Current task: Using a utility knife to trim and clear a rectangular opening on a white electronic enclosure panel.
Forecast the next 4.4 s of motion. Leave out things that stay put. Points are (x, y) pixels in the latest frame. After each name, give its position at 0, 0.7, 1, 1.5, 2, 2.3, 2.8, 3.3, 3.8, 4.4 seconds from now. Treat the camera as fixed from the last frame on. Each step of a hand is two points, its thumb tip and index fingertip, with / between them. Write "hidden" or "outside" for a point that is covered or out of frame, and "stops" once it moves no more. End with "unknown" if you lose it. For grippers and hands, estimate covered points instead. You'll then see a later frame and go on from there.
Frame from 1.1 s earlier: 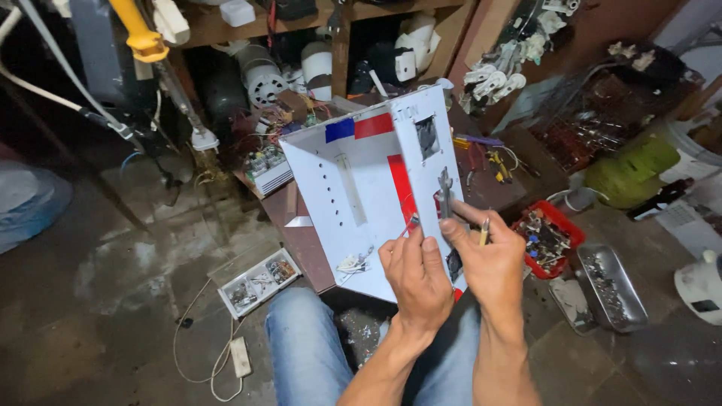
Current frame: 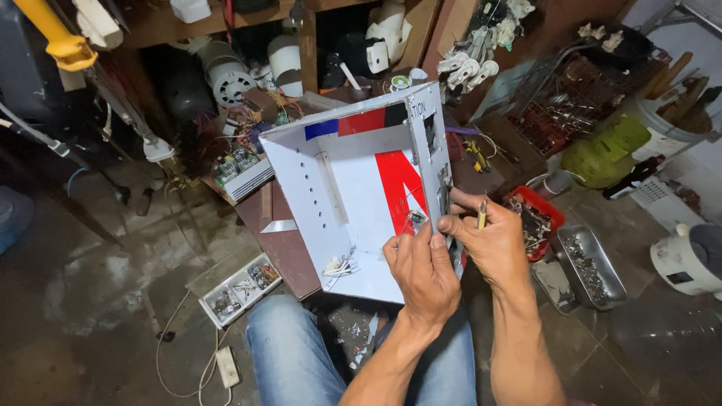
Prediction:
yellow utility knife: (482, 215) (481, 231) (485, 235) (490, 229) (495, 218) stops
left hand: (434, 239)/(437, 221) (435, 249)/(435, 234) (454, 245)/(445, 230) (454, 237)/(449, 228) (459, 235)/(456, 226) (456, 235)/(454, 225) (453, 238)/(450, 228) stops
right hand: (437, 216)/(451, 191) (449, 225)/(454, 202) (458, 223)/(460, 204) (464, 215)/(463, 203) (458, 208)/(467, 200) (453, 208)/(462, 199) (455, 213)/(459, 202) stops

